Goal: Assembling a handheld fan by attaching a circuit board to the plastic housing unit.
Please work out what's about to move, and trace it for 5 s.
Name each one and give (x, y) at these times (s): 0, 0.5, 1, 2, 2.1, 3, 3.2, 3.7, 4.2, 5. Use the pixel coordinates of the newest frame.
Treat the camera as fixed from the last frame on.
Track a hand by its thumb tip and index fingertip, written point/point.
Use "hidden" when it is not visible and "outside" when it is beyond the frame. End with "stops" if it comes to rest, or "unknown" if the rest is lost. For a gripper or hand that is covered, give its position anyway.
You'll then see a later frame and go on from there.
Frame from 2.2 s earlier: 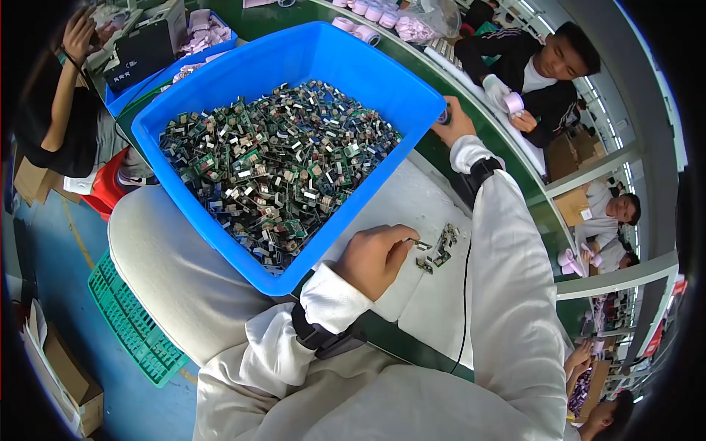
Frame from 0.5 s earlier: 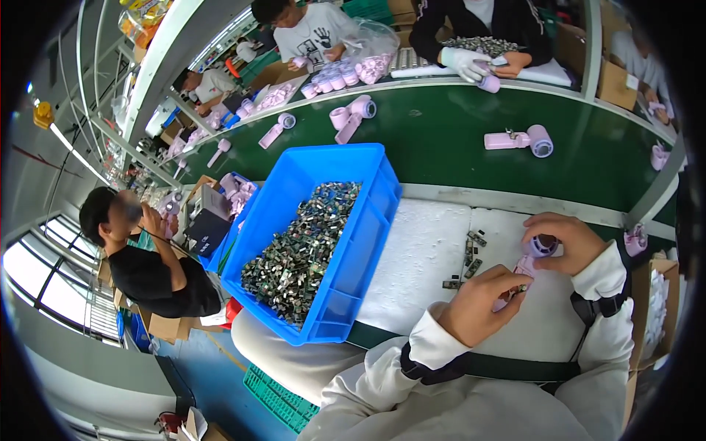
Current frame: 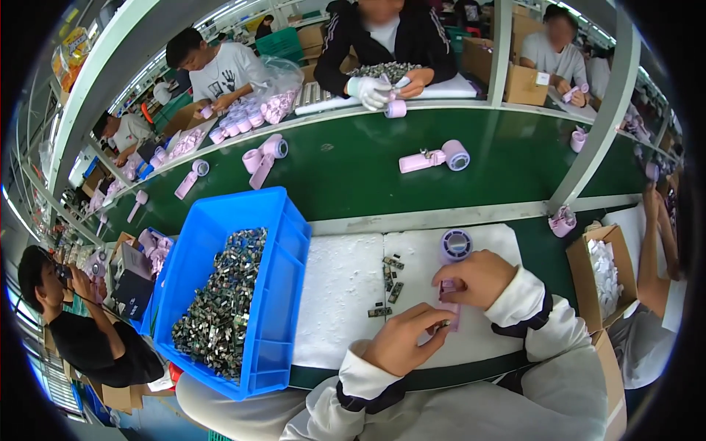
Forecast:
pink handheld fan housing: (451, 276) (436, 268) (442, 281) (441, 273) (438, 278) (430, 294) (431, 293) (428, 292) (427, 294) (433, 298)
small green circuit board: (439, 325) (437, 320) (437, 322) (431, 314) (419, 304) (409, 287) (413, 285) (411, 285) (409, 286) (414, 299)
left hand: (443, 332)/(454, 315) (437, 325)/(445, 309) (434, 326)/(439, 308) (429, 318)/(432, 301) (420, 310)/(421, 292) (404, 302)/(403, 279) (404, 300)/(405, 279) (409, 303)/(405, 280) (405, 302)/(403, 281) (407, 308)/(412, 291)
right hand: (447, 296)/(439, 281) (426, 280)/(422, 275) (427, 288)/(431, 284) (437, 278)/(430, 271) (437, 279)/(431, 273) (427, 289)/(423, 283) (427, 286)/(421, 280) (426, 286)/(420, 279) (424, 288)/(420, 281) (424, 296)/(424, 286)

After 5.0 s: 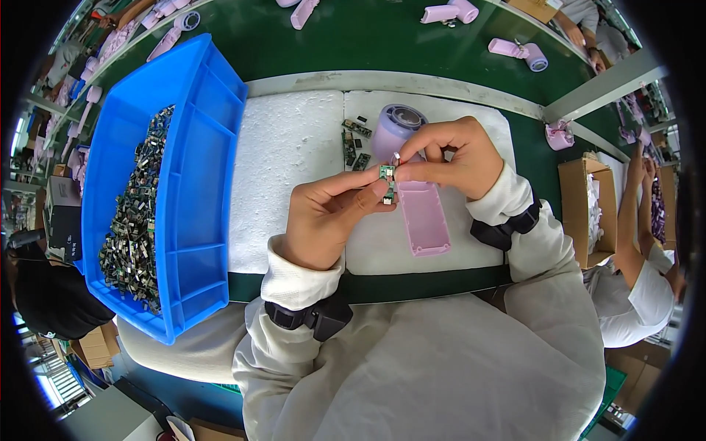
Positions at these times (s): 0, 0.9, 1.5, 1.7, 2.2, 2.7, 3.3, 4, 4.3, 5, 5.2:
pink handheld fan housing: (414, 182) (408, 182) (409, 180) (405, 180) (406, 171) (395, 178) (402, 176) outside outside stops
pink handheld fan housing: (303, 12) (303, 12) (303, 12) (303, 12) (303, 12) (303, 12) (303, 12) (303, 12) outside (378, 78) (406, 143)
small green circuit board: (387, 180) (379, 173) (386, 167) (387, 168) (390, 148) (380, 150) (386, 156) outside (282, 3) stops
left hand: (378, 192)/(385, 168) (373, 184)/(374, 158) (376, 186)/(380, 159) (373, 190)/(379, 163) (378, 180)/(387, 142) (369, 178)/(371, 146) (376, 185)/(380, 153) (353, 193)/(352, 177) (351, 201)/(353, 188) (348, 194)/(350, 169) (356, 203)/(364, 170)
right hand: (401, 177)/(401, 164) (402, 191)/(395, 176) (411, 174)/(409, 166) (408, 176)/(407, 168) (404, 165)/(404, 156) (396, 161)/(396, 124) (397, 169)/(400, 136) outside (423, 12)/(436, 15) (475, 94)/(483, 82) (454, 184)/(452, 172)

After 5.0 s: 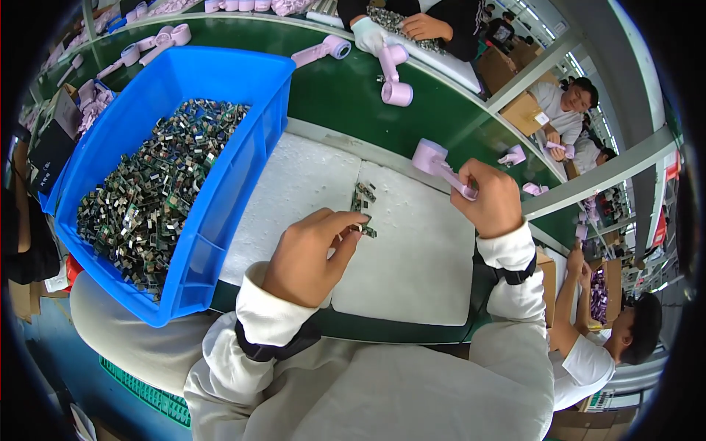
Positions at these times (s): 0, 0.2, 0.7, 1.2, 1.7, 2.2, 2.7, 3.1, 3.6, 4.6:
pink handheld fan housing: (440, 168) (424, 211) (414, 234) (412, 231) (411, 231) (408, 236) (406, 239) (408, 241) (413, 242) (407, 242)
small green circuit board: (360, 227) (364, 232) (384, 254) (387, 261) (376, 229) (376, 231) (381, 237) (381, 234) (384, 236) (382, 243)
left hand: (351, 241)/(359, 222) (359, 249)/(373, 226) (378, 265)/(393, 242) (380, 270)/(392, 254) (371, 241)/(378, 219) (369, 242)/(375, 222) (374, 244)/(384, 225) (374, 243)/(382, 223) (376, 247)/(385, 225) (374, 253)/(384, 236)
right hand: (460, 189)/(470, 181) (432, 253)/(434, 243) (406, 243)/(400, 227) (397, 239)/(393, 228) (395, 238)/(390, 230) (393, 240)/(390, 232) (394, 242)/(391, 234) (395, 241)/(391, 232) (400, 242)/(397, 233) (392, 249)/(392, 239)

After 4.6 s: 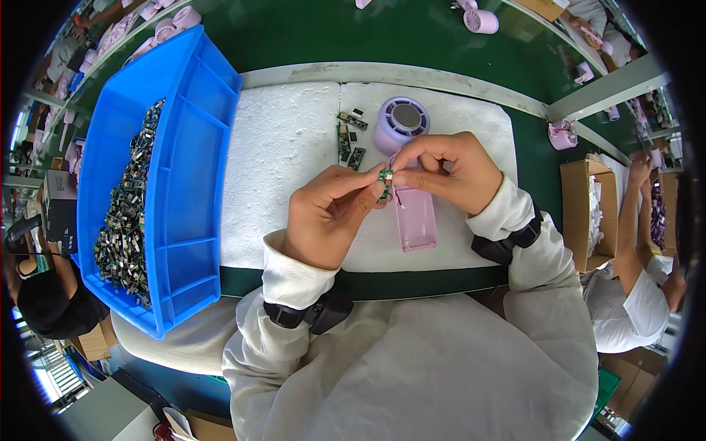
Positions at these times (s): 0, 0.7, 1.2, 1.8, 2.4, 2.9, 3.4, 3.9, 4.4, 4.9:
pink handheld fan housing: (410, 176) (406, 168) (409, 170) (406, 174) (399, 186) (415, 172) (384, 28) (380, 16) (375, 5) (375, 5)
pink handheld fan housing: (185, 18) (185, 18) (185, 18) (185, 18) (185, 18) (185, 18) (185, 18) (185, 18) (174, 28) (162, 24)
small green circuit board: (385, 181) (379, 176) (379, 173) (382, 173) (398, 160) (417, 140) (362, 13) hidden hidden hidden
small green circuit board: (355, 159) hidden hidden hidden hidden hidden hidden hidden (312, 148) (313, 159)
left hand: (378, 195)/(386, 171) (375, 187)/(374, 162) (372, 182)/(373, 159) (374, 188)/(375, 164) (388, 189)/(403, 152) (403, 165)/(412, 116) (362, 167)/(365, 143) (354, 180)/(359, 150) (335, 180)/(338, 152) (332, 184)/(334, 176)
right hand: (402, 185)/(399, 172) (413, 204)/(410, 193) (406, 184)/(391, 174) (409, 175)/(390, 149) (419, 172)/(420, 136) (437, 145)/(438, 116) outside (264, 15)/(229, 15) (265, 32)/(244, 27) outside

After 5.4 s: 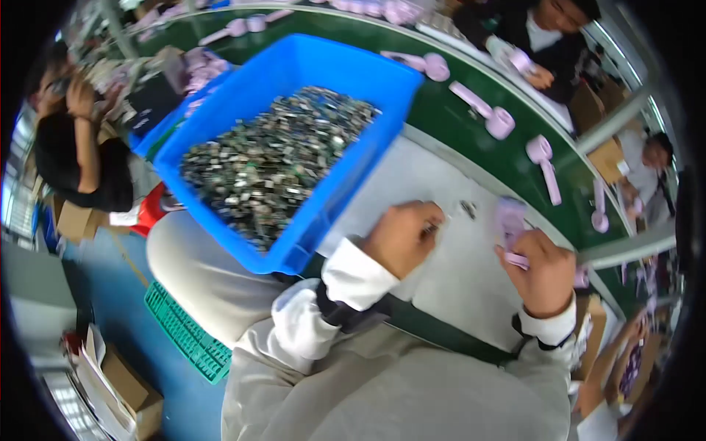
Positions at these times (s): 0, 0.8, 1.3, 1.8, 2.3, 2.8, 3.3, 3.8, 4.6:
pink handheld fan housing: (512, 229) (498, 255) (504, 256) (504, 256) (502, 258) (500, 260) (500, 260) (497, 267) (500, 254)
small green circuit board: (430, 228) (457, 255) (455, 265) (457, 235) (462, 248) (460, 253) (468, 255) (470, 265) (464, 248)
left hand: (429, 239)/(439, 223) (452, 267)/(463, 248) (452, 273)/(462, 254) (451, 248)/(463, 228) (453, 255)/(469, 237) (451, 260)/(462, 243) (458, 261)/(470, 244) (458, 268)/(473, 253) (461, 252)/(465, 238)
right hand: (501, 259)/(518, 257) (471, 268)/(471, 248) (473, 259)/(476, 251) (476, 260)/(475, 249) (473, 260)/(474, 252) (472, 262)/(473, 255) (476, 263)/(476, 256) (473, 269)/(478, 261) (473, 266)/(474, 255)

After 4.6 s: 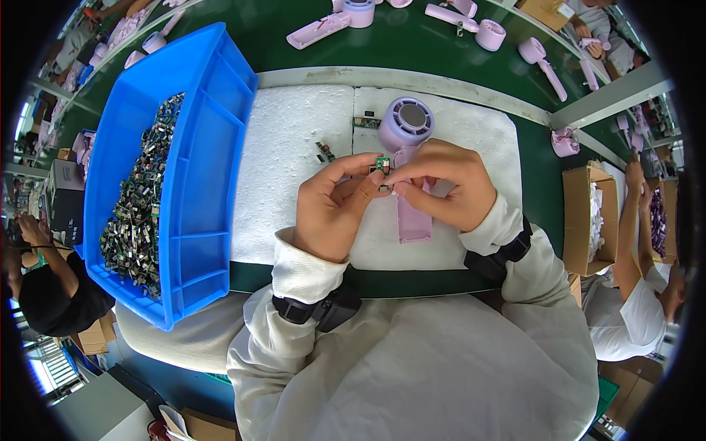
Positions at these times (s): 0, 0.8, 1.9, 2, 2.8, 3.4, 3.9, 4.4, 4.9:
pink handheld fan housing: (410, 171) (407, 166) (412, 172) (413, 172) (408, 178) (412, 183) (434, 150) (437, 43) (471, 31)
small green circuit board: (382, 171) (380, 171) (391, 175) (391, 175) (388, 178) (394, 186) (429, 127) hidden hidden
left hand: (378, 178)/(378, 157) (376, 183)/(376, 160) (379, 192)/(388, 168) (381, 193)/(388, 168) (378, 189)/(385, 167) (386, 203)/(394, 181) (332, 166)/(323, 138) (340, 161)/(338, 151) (348, 160)/(345, 155)
right hand: (405, 186)/(397, 174) (415, 167)/(408, 154) (411, 179)/(410, 170) (411, 179)/(411, 170) (409, 179)/(404, 167) (409, 187)/(406, 178) (445, 123)/(435, 119) outside (463, 25)/(463, 10)

